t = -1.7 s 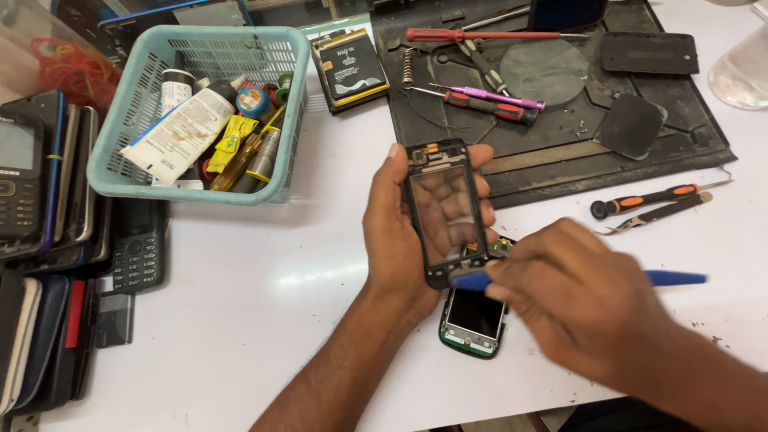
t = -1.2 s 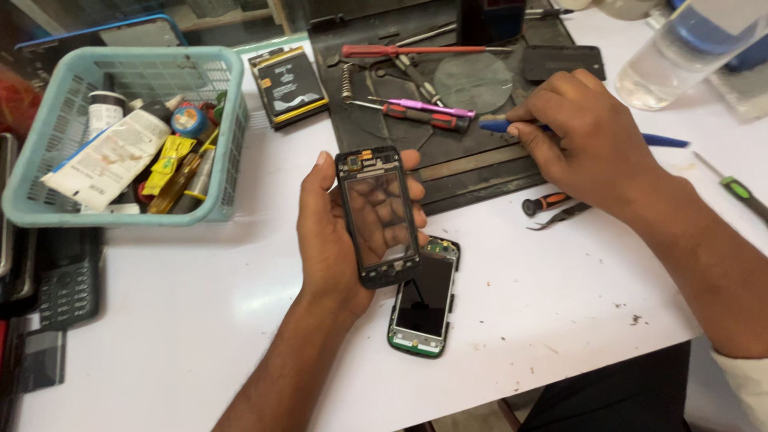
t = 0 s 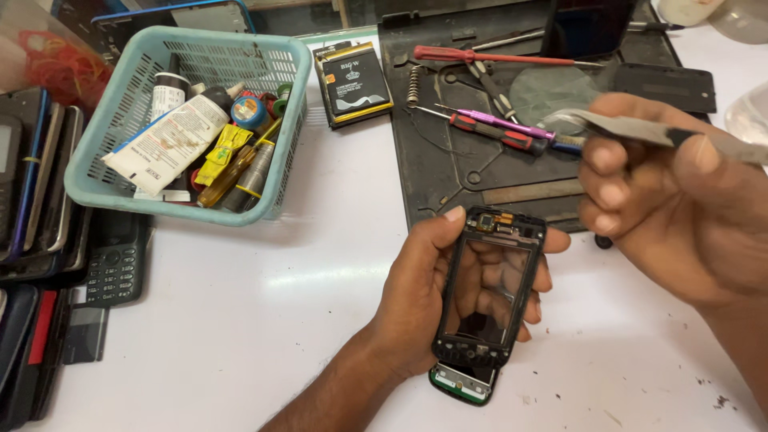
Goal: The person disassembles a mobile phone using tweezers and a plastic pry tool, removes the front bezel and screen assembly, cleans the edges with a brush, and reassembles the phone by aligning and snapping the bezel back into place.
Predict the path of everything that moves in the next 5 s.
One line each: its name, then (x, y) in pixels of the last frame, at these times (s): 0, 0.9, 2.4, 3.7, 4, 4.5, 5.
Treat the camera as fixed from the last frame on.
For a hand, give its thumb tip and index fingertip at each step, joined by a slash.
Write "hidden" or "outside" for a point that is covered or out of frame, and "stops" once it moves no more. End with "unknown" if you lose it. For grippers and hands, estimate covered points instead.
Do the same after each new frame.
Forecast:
black phone front bezel with clear touchscreen: (490, 286) (509, 283) stops
curved metal tweezers: (666, 134) (625, 231) (607, 268) (599, 274) (594, 271) (597, 258) (593, 251)
left hand: (459, 207)/(558, 240) (510, 241)/(516, 227) stops
right hand: (692, 151)/(611, 127) (617, 236)/(623, 221) (568, 263)/(589, 229) (561, 272)/(584, 237) (556, 271)/(576, 236) (560, 256)/(572, 237) (560, 246)/(570, 236)

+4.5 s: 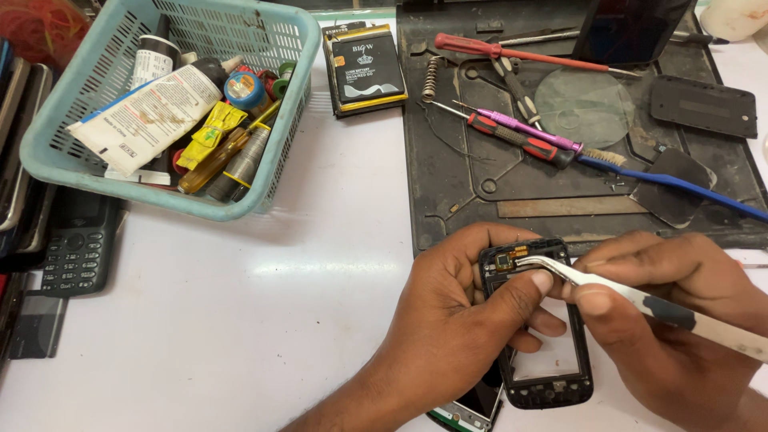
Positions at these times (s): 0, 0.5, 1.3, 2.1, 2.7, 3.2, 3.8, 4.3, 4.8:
left hand: (537, 275)/(542, 254) (538, 277)/(541, 256) (515, 267)/(535, 248) (514, 269)/(537, 248) (512, 268)/(533, 246) (514, 267)/(536, 247) (521, 276)/(538, 245) stops
right hand: (595, 292)/(609, 270) (598, 282)/(609, 270) (602, 292)/(626, 264) (601, 299)/(628, 265) (596, 299)/(620, 271) (604, 272)/(614, 267) (589, 301)/(617, 271) (586, 290)/(603, 272) (595, 274)/(597, 269)

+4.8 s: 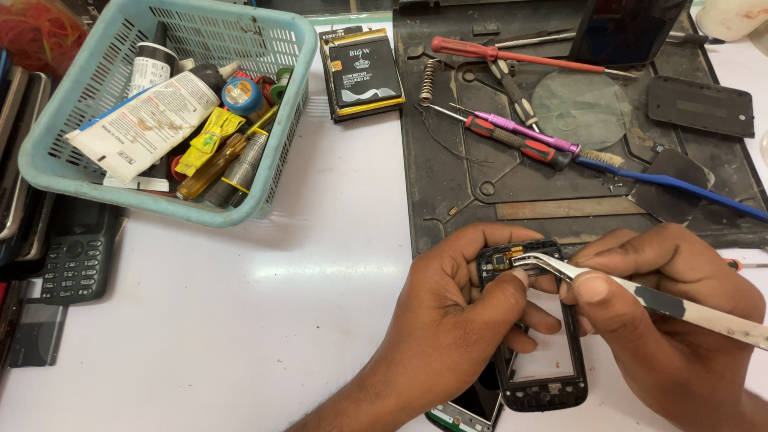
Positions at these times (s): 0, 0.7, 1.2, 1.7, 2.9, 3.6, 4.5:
black phone front bezel with clear touchscreen: (534, 325) (530, 326) (525, 333) (526, 334) (519, 337) (516, 336) (525, 327)
curved metal tweezers: (644, 296) (683, 251) (663, 268) (663, 271) (644, 280) (645, 283) (656, 258)
left hand: (517, 277)/(536, 248) (529, 287)/(541, 269) (533, 289)/(544, 273) (534, 290)/(543, 274) (515, 274)/(538, 277) (515, 280)/(536, 284) (503, 254)/(539, 259)
right hand: (593, 277)/(596, 271) (655, 252)/(640, 245) (628, 269)/(634, 235) (627, 276)/(630, 243) (574, 279)/(572, 246) (570, 283)/(573, 250) (599, 259)/(586, 235)

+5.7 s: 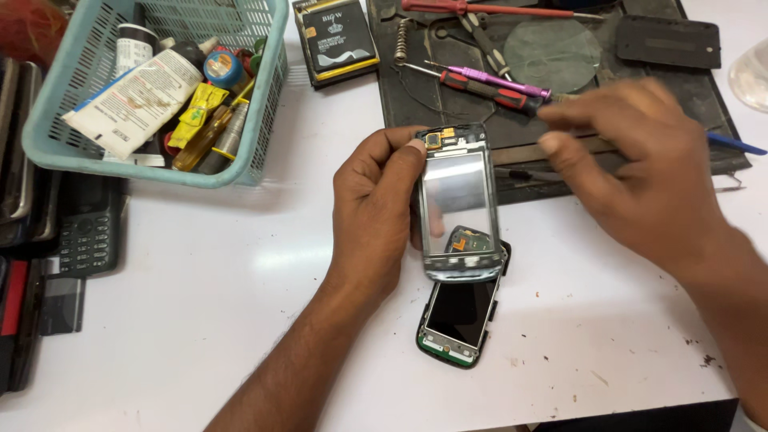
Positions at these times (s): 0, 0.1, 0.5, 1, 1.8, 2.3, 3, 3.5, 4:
black phone front bezel with clear touchscreen: (458, 202) (476, 196) (504, 203) (603, 157) (641, 124) (644, 128) (681, 109) (713, 118) (698, 206)
opened green phone body with display: (462, 300) (462, 300) (462, 300) (462, 300) (462, 300) (486, 294) (513, 285) (541, 305) (541, 302)
left hand: (416, 145)/(437, 143) (422, 145)/(441, 140) (443, 156)/(457, 147) (423, 145)/(420, 170) (524, 234)/(474, 211) (507, 252)/(460, 218) (463, 280)/(526, 217) (529, 343)/(560, 252) (481, 240)/(501, 202)
right hand: (544, 150)/(547, 124) (572, 143)/(536, 149) (566, 193)/(488, 214) (668, 177)/(603, 183) (653, 164)/(640, 160) (669, 161)/(669, 143) (702, 147)/(696, 133) outside/(684, 156) outside/(669, 217)

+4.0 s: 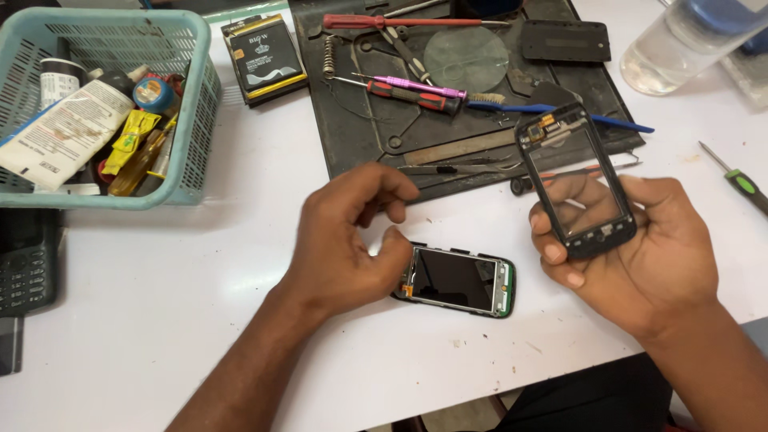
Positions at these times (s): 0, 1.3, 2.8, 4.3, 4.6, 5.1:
black phone front bezel with clear touchscreen: (576, 180) (540, 189) (550, 194) (563, 191) stops
left hand: (394, 229)/(407, 193) (375, 255)/(392, 211) (357, 271)/(391, 201) (353, 263)/(384, 194) (354, 267)/(384, 196) (376, 272)/(389, 199)
right hand: (635, 174)/(554, 192) (604, 195)/(520, 210) (624, 197)/(544, 219) (627, 200)/(555, 225) stops

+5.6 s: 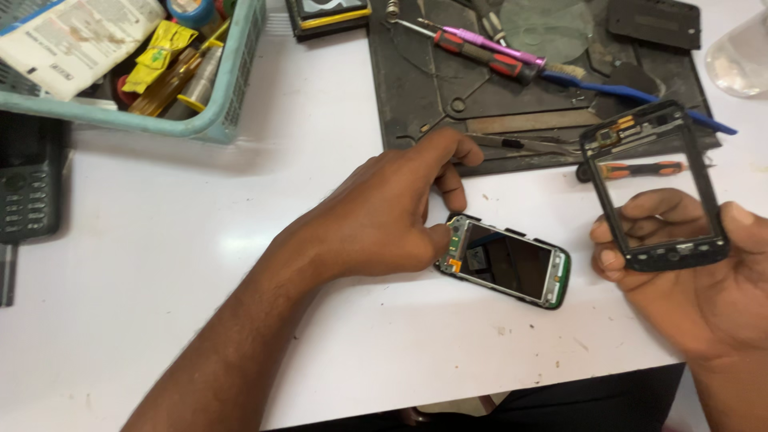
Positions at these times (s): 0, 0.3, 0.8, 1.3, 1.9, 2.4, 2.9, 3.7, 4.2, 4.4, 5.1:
black phone front bezel with clear touchscreen: (654, 187) (653, 194) (569, 230) (609, 240) (590, 251) (586, 253) (652, 185) (632, 178) stops
left hand: (437, 242)/(471, 165) (438, 239)/(470, 165) (430, 244)/(467, 167) (495, 209)/(506, 191) (493, 216)/(495, 212) (486, 219)/(490, 215) (470, 201)/(472, 185) (432, 236)/(415, 246) (437, 239)/(421, 244) (442, 241)/(421, 242) (445, 240)/(424, 240)
right hand: (734, 210)/(634, 221) (739, 233)/(636, 211) (576, 285)/(655, 221) (694, 238)/(594, 266) (674, 244)/(587, 287) (665, 241)/(582, 284) (696, 214)/(640, 230) (693, 204)/(622, 223) (698, 202)/(622, 224) (700, 201)/(621, 225) (695, 202)/(612, 217)

